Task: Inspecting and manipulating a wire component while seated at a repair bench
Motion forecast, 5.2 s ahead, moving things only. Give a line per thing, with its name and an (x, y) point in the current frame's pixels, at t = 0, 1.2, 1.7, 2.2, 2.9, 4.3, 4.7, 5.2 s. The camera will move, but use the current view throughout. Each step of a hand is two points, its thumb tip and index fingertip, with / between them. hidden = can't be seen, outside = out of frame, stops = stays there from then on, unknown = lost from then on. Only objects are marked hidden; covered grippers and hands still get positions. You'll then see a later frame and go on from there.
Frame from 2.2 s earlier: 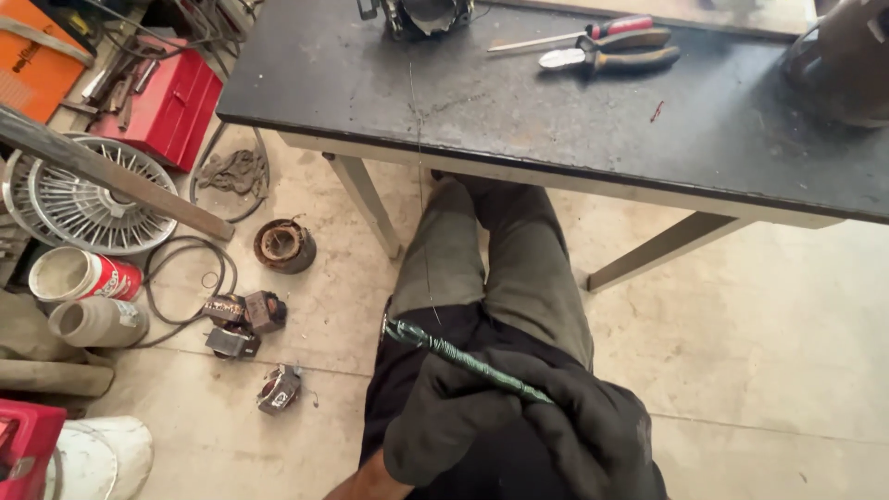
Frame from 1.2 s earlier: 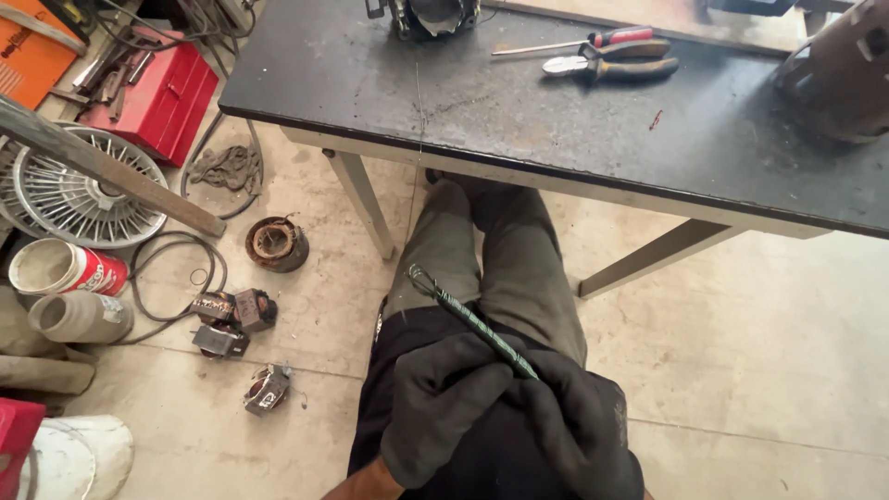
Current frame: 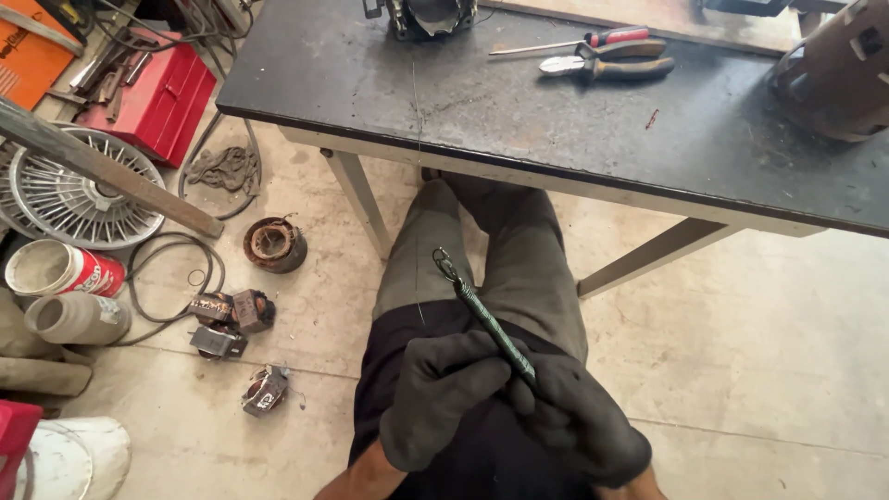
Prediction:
green wound wire bundle: (485, 317) (493, 320) (482, 318) (490, 326) (480, 345) (484, 336) (481, 327) (484, 327)
left hand: (509, 365)/(523, 361) (508, 365)/(524, 351) (510, 361)/(521, 351) (513, 379)/(525, 362) (509, 394)/(529, 375) (518, 394)/(535, 376) (517, 382)/(532, 357) (519, 378)/(533, 360)
right hand: (541, 372)/(525, 405) (545, 373)/(558, 414) (537, 377)/(510, 373) (532, 377)/(525, 412) (543, 390)/(526, 437) (544, 390)/(536, 411) (545, 377)/(531, 406) (537, 370)/(542, 415)

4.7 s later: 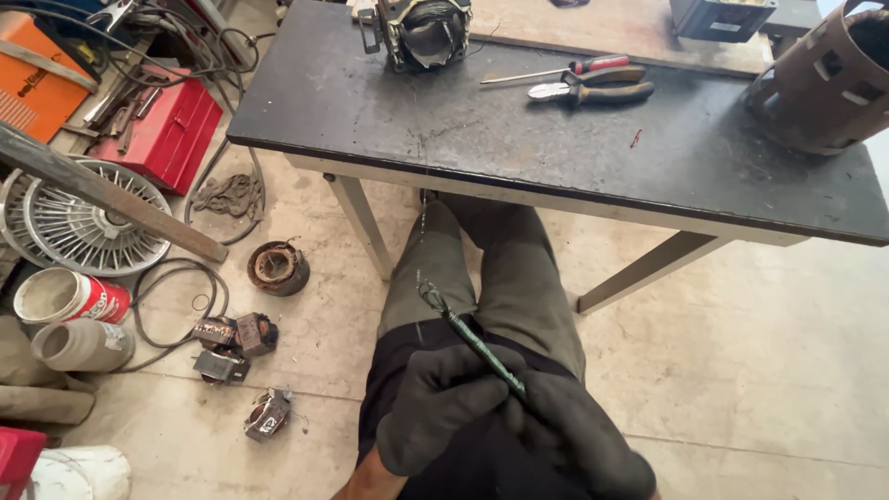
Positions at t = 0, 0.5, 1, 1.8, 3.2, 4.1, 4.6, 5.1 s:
green wound wire bundle: (472, 339) (476, 338) (463, 332) (465, 334) (466, 334) (467, 333) (478, 317) (465, 322)
left hand: (508, 390)/(521, 366) (509, 386)/(523, 369) (502, 373)/(506, 352) (495, 368)/(498, 359) (498, 378)/(505, 356) (503, 377)/(509, 354) (499, 359)/(515, 346) (493, 359)/(505, 354)
right hand: (536, 385)/(524, 415) (527, 377)/(534, 422) (521, 381)/(501, 367) (518, 375)/(494, 349) (519, 382)/(500, 364) (521, 366)/(524, 407) (521, 360)/(543, 404) (524, 378)/(503, 371)

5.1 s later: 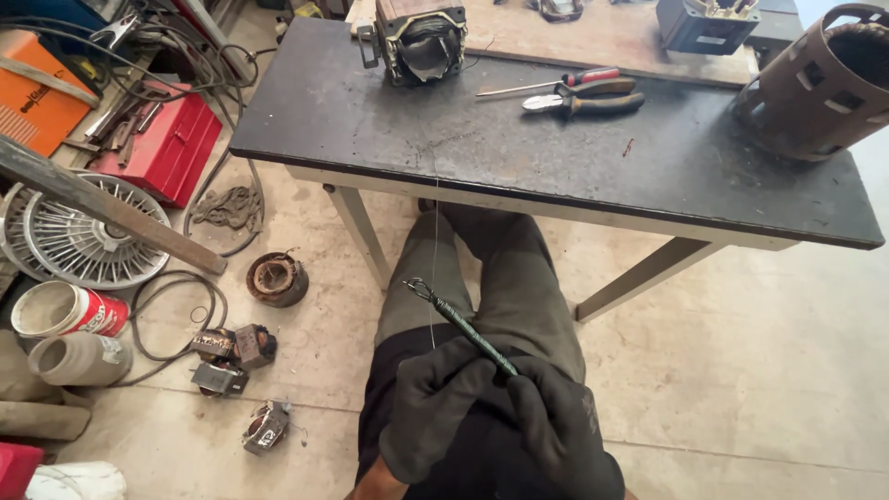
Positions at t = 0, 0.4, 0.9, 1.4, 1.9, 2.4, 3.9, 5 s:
green wound wire bundle: (464, 326) (470, 338) (467, 322) (459, 319) (449, 326) (446, 322) (432, 421) (440, 410)
left hand: (492, 362)/(504, 358) (496, 372)/(509, 360) (489, 359)/(499, 360) (481, 353)/(488, 349) (469, 354)/(482, 340) (463, 346)/(470, 334) (477, 400)/(475, 406) (490, 419)/(488, 393)
right hand: (522, 381)/(502, 375) (510, 385)/(536, 418) (517, 375)/(494, 376) (510, 370)/(495, 367) (513, 388)/(486, 403) (499, 382)/(473, 367) (523, 422)/(512, 381) (517, 426)/(508, 392)

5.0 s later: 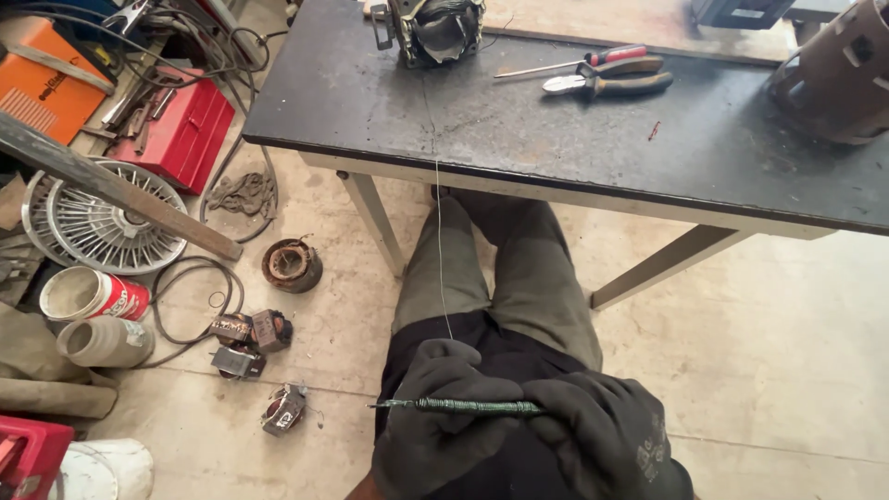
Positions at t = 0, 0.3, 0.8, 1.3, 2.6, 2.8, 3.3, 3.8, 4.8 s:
green wound wire bundle: (461, 406) (468, 387) (481, 359) (470, 332) (465, 312) (468, 313) (472, 311) (472, 297) (466, 302)
left hand: (514, 416)/(511, 390) (511, 414)/(517, 405) (509, 389)/(519, 370) (495, 371)/(507, 352) (484, 345)/(461, 374) (484, 345)/(493, 365) (476, 337)/(485, 339) (479, 336)/(481, 338) (478, 329)/(480, 340)
right hand: (540, 422)/(530, 387) (543, 406)/(520, 412) (531, 377)/(504, 377) (526, 382)/(506, 403) (516, 360)/(494, 344) (514, 362)/(495, 373) (508, 346)/(506, 390) (510, 352)/(491, 351) (496, 355)/(524, 381)

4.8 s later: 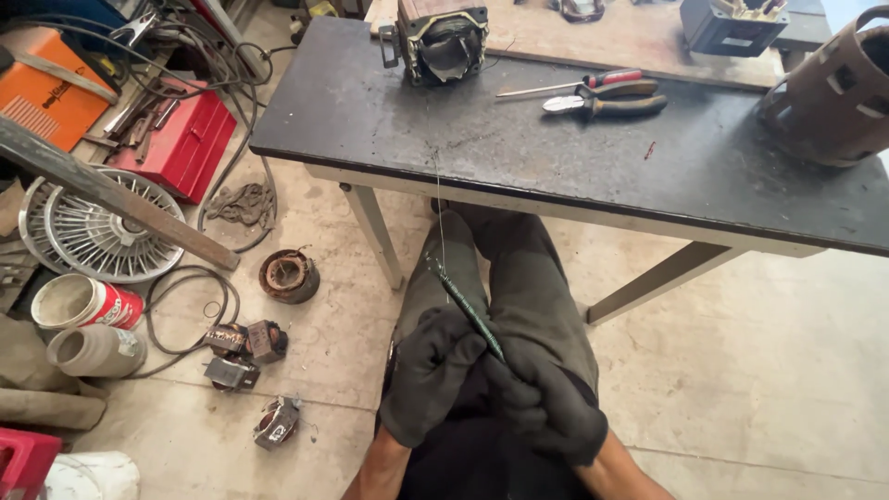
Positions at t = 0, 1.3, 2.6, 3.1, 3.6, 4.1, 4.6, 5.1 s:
green wound wire bundle: (467, 308) (467, 295) (452, 257) (445, 252) (421, 247) (375, 228) (383, 227) (414, 230)
left hand: (479, 335)/(481, 346) (476, 316)/(487, 318) (464, 279)/(470, 280) (460, 267)/(464, 281) (434, 258)/(419, 244) (391, 242)/(394, 236) (394, 235)/(405, 248) (426, 237)/(434, 250)
right hand: (495, 361)/(523, 387) (563, 378)/(531, 373) (496, 304)/(489, 282) (500, 287)/(493, 267) (471, 272)/(462, 244) (424, 231)/(420, 250) (420, 233)/(413, 257) (457, 239)/(457, 270)

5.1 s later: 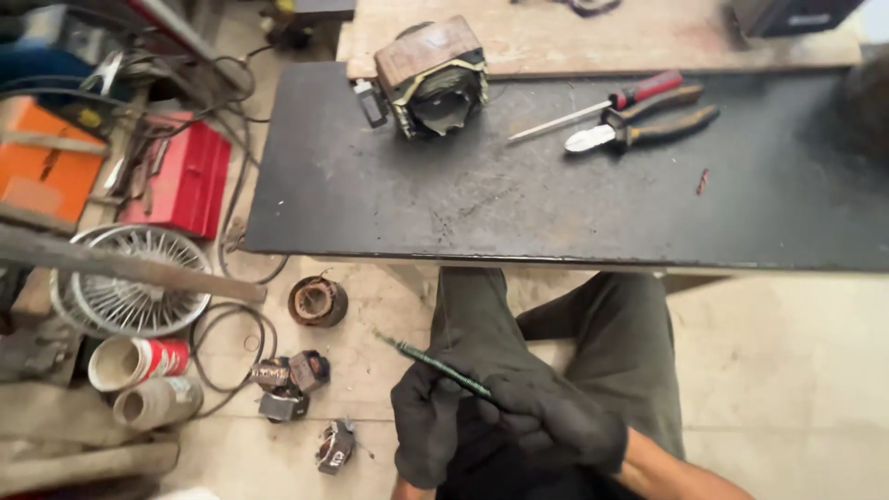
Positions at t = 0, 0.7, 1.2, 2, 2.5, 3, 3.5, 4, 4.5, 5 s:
green wound wire bundle: (438, 365) (441, 348) (444, 335) (446, 327) (447, 332) (465, 315) (457, 337) (456, 365) (472, 377) (466, 367)
left hand: (452, 371)/(462, 369) (455, 352)/(448, 325) (456, 340)/(457, 326) (470, 333)/(482, 323) (469, 332)/(479, 326) (478, 328)/(493, 316) (496, 340)/(500, 336) (492, 361)/(490, 346) (466, 383)/(462, 374) (463, 366)/(462, 361)
right hand: (489, 387)/(493, 418) (499, 371)/(497, 395) (502, 366)/(506, 329) (507, 346)/(511, 323) (514, 342)/(502, 344) (525, 345)/(516, 375) (525, 346)/(517, 370) (536, 365)/(517, 356) (526, 370)/(511, 341) (535, 364)/(516, 341)

